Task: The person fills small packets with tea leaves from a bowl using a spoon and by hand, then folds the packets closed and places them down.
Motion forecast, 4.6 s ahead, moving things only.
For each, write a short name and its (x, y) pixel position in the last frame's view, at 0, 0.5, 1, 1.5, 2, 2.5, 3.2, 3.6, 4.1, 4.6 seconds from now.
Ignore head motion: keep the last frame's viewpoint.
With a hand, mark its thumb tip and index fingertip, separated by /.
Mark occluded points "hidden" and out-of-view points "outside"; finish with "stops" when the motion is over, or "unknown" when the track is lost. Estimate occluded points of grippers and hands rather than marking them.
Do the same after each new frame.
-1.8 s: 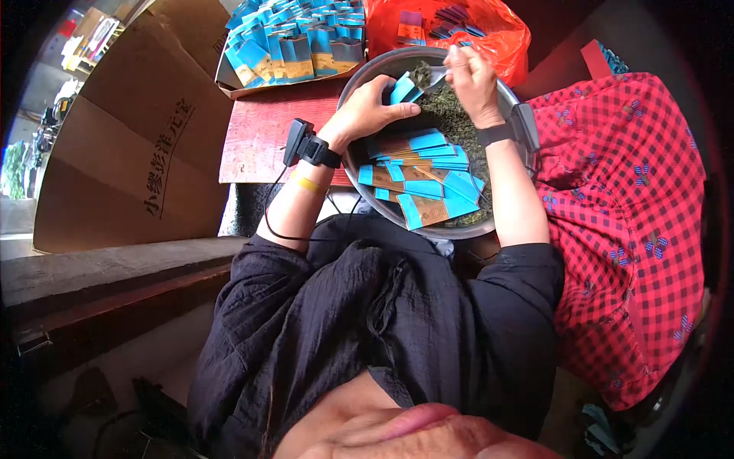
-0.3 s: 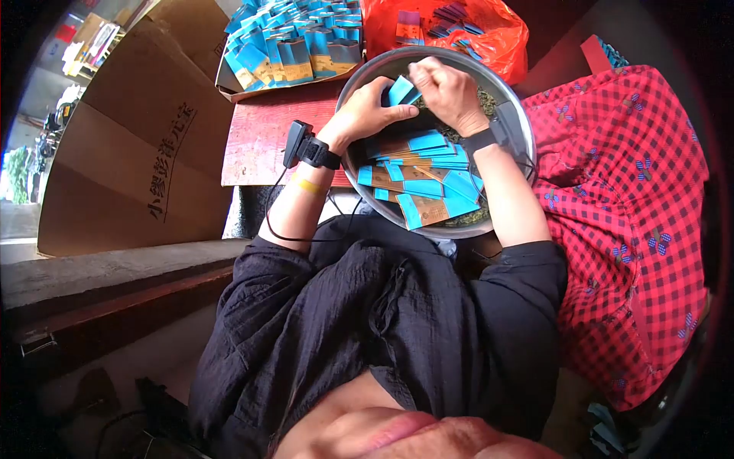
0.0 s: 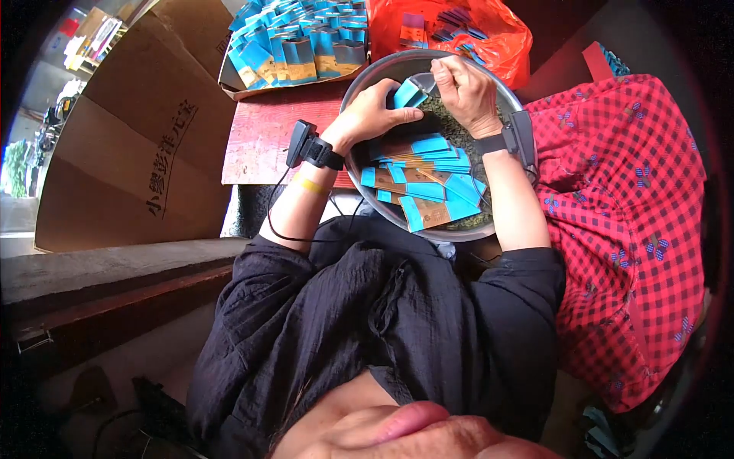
small metal spoon: (429, 84) (449, 76) hidden hidden hidden hidden hidden (438, 94) (446, 94) (454, 93)
blue and gold tea packet: (407, 96) (407, 97) (402, 90) (414, 99) (405, 98) (407, 96) (411, 100) (308, 40) (341, 51) (350, 48)
left hand: (420, 115)/(400, 96) (419, 115)/(402, 94) (418, 101)/(409, 91) (422, 124)/(411, 120) (414, 96)/(416, 106) (409, 90)/(412, 98) (407, 94)/(404, 101) (297, 44)/(302, 39) (343, 53)/(340, 57) (352, 49)/(341, 52)
right hand: (434, 63)/(441, 68) (461, 54)/(455, 67) (415, 98)/(413, 88) (414, 106)/(412, 102) (420, 88)/(418, 80) (421, 76)/(418, 67) (429, 64)/(424, 78) (433, 60)/(423, 65) (421, 72)/(416, 78) (410, 160)/(417, 146)

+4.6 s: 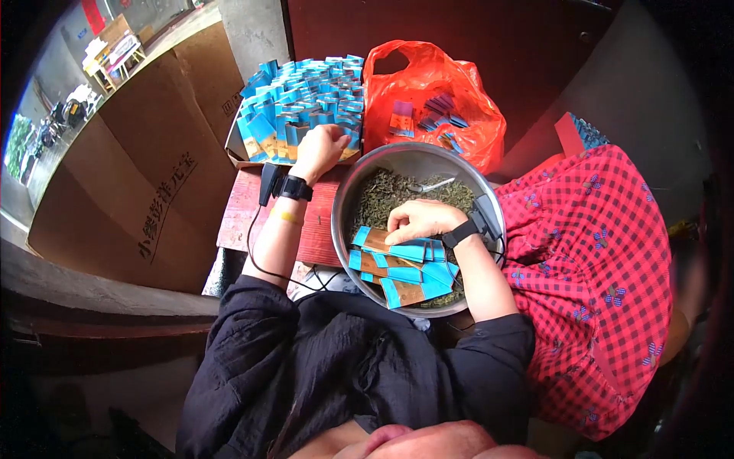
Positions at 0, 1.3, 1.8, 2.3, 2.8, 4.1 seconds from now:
blue and gold tea packet: (388, 243) (406, 206) (400, 180) (406, 209) (409, 187) (409, 202)
left hand: (349, 138)/(339, 140) (393, 189)/(393, 173) (382, 171)/(370, 142) (398, 219)/(399, 185) (408, 198)/(389, 190) (407, 213)/(396, 187)
right hand: (392, 246)/(398, 233) (404, 193)/(404, 196) (407, 186)/(402, 181) (404, 190)/(400, 197) (430, 162)/(408, 165) (409, 198)/(399, 197)

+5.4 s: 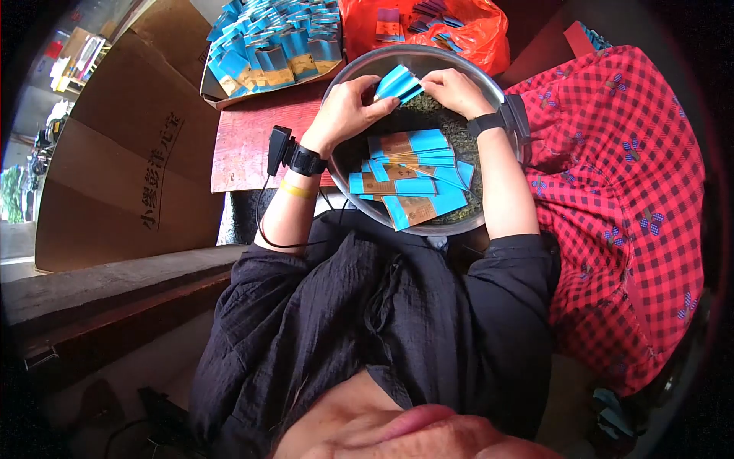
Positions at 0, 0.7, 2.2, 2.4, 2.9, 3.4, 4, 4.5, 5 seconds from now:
small metal spoon: hidden (419, 90) (407, 73) (406, 73) (405, 75) (421, 79) (412, 87) (430, 65) (414, 72)
right hand: (424, 86)/(424, 85) (430, 85)/(430, 82) (409, 55)/(407, 69) (397, 65)/(404, 66) (410, 57)/(417, 57) (424, 57)/(431, 59) (413, 69)/(411, 82) (447, 39)/(437, 52) (421, 49)/(421, 61)

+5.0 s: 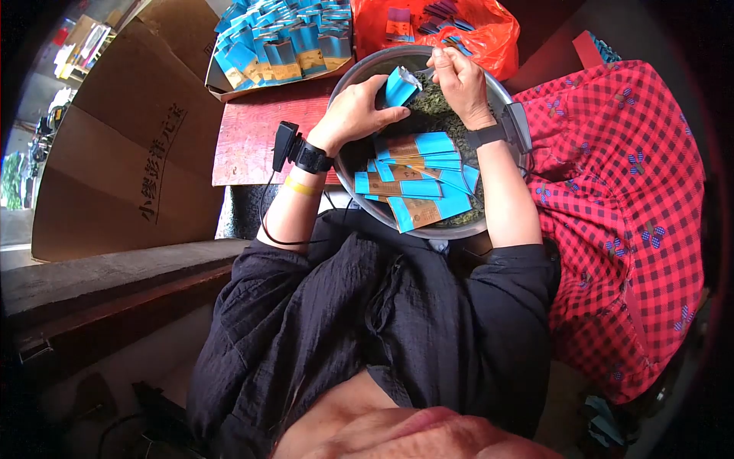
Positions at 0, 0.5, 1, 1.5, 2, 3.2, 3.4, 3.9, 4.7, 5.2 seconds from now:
small metal spoon: (425, 73) (434, 70) (433, 72) (434, 58) hidden (422, 73) (427, 59) (431, 65) (436, 74) (433, 71)
right hand: (435, 51)/(433, 63) (453, 46)/(445, 56) (451, 48)/(448, 56) (454, 46)/(451, 50) (420, 83)/(424, 88) (428, 57)/(430, 60) (439, 51)/(444, 52) (420, 79)/(424, 88) (455, 43)/(446, 58) (443, 50)/(446, 60)

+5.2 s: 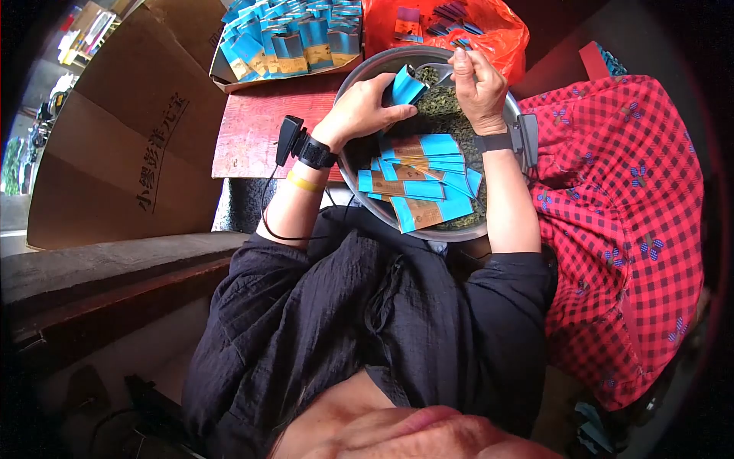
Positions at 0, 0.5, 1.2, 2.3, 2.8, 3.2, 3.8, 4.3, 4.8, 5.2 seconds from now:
left hand: (409, 111)/(401, 83) (411, 110)/(400, 85) (411, 112)/(401, 88) (409, 112)/(399, 85) (412, 106)/(404, 84) (405, 107)/(401, 82) (409, 109)/(403, 93) (410, 113)/(400, 100) stops
right hand: (455, 53)/(456, 63) (462, 53)/(461, 62) (445, 56)/(448, 64) (446, 61)/(450, 65) (414, 94)/(412, 90) (419, 77)/(425, 69) (406, 96)/(403, 80) (404, 102)/(405, 96) (406, 105)/(405, 98) unknown

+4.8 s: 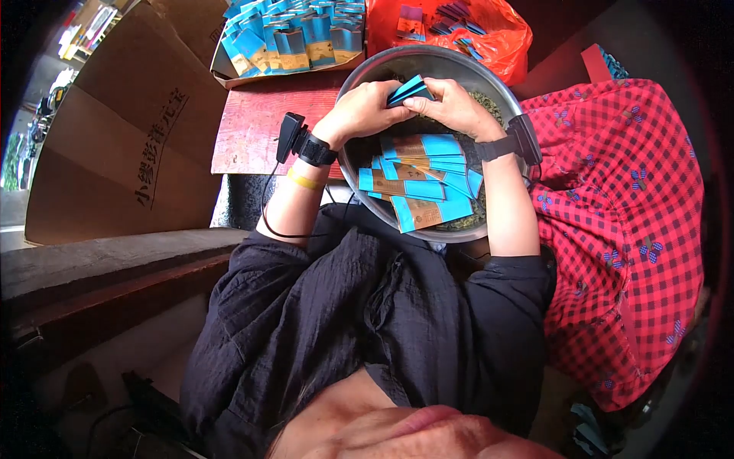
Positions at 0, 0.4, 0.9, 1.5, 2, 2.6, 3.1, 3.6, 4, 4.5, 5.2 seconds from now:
blue and gold tea packet: (407, 92) (407, 92) (408, 93) (408, 93) (408, 94) (407, 96) (412, 83) (412, 88) (400, 87) (399, 97) (278, 35)
left hand: (413, 110)/(400, 100) (412, 110)/(401, 100) (412, 110)/(401, 99) (411, 111)/(400, 99) (413, 111)/(400, 100) (409, 114)/(398, 101) (411, 110)/(405, 102) (407, 110)/(403, 104) (407, 82)/(412, 90) (405, 86)/(408, 85) (258, 25)/(262, 30)

